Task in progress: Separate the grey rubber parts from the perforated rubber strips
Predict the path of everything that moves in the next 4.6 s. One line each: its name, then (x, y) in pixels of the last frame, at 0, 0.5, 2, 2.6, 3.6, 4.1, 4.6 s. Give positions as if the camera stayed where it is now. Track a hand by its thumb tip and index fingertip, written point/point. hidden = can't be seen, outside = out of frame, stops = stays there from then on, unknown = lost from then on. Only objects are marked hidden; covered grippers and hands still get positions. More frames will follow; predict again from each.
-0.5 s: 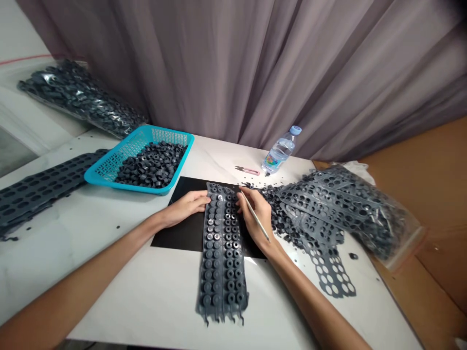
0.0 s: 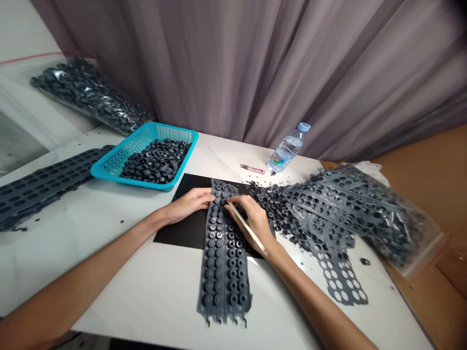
grey rubber strip with rows of round parts: (225, 246) (225, 248) (226, 248) (226, 248) (225, 249) (221, 223) (217, 216)
pale wooden stick tool: (247, 227) (245, 229) (245, 231) (266, 213) (240, 231) (233, 222) (233, 215)
right hand: (229, 210)/(228, 204) (228, 208)/(225, 196) (229, 207)/(224, 196) (256, 192)/(255, 183) (223, 209)/(221, 201) (224, 206)/(220, 196) (228, 203)/(225, 201)

